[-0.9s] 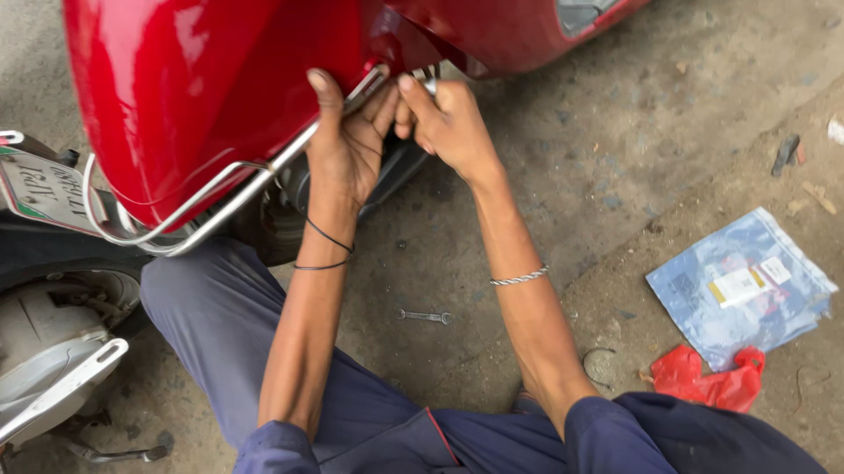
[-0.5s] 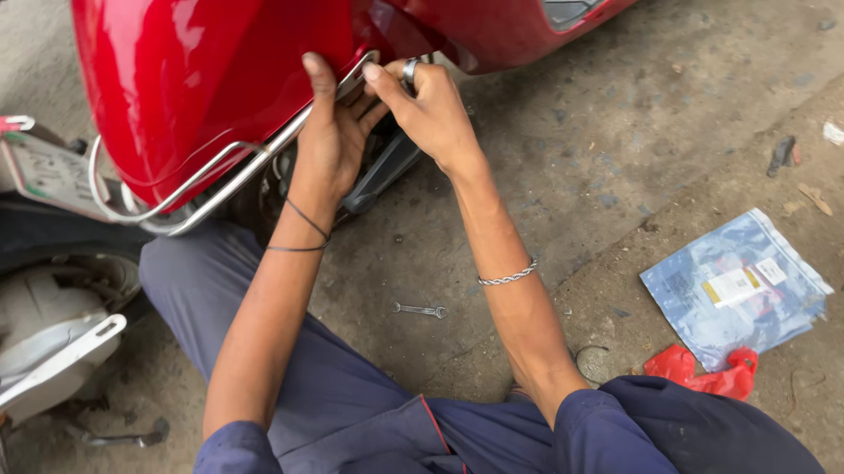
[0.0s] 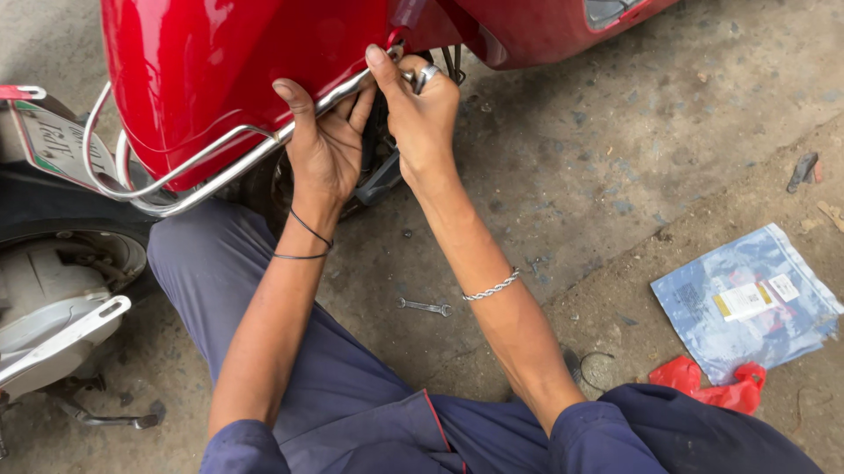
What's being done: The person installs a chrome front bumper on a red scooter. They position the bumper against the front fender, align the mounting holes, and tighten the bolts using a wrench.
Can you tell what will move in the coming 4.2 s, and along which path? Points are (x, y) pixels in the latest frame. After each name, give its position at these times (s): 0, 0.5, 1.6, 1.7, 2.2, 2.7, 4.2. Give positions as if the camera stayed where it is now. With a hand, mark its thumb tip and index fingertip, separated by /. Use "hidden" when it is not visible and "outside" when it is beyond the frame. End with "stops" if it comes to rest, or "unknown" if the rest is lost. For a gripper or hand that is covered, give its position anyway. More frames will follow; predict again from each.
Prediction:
chrome tubular bumper guard: (277, 140) (283, 142) (296, 132) (299, 133) (302, 132) (293, 124) (269, 120)
left hand: (279, 93)/(324, 56) (297, 92)/(363, 65) (260, 128)/(286, 103) (242, 135)/(266, 107) (175, 183)/(247, 126) (151, 159)/(176, 123) (169, 91)/(197, 46)
right hand: (374, 50)/(384, 89) (360, 61)/(366, 91) (384, 37)/(390, 84) (386, 37)/(396, 86) (391, 37)/(412, 86) (388, 42)/(401, 91) (343, 42)/(373, 109)

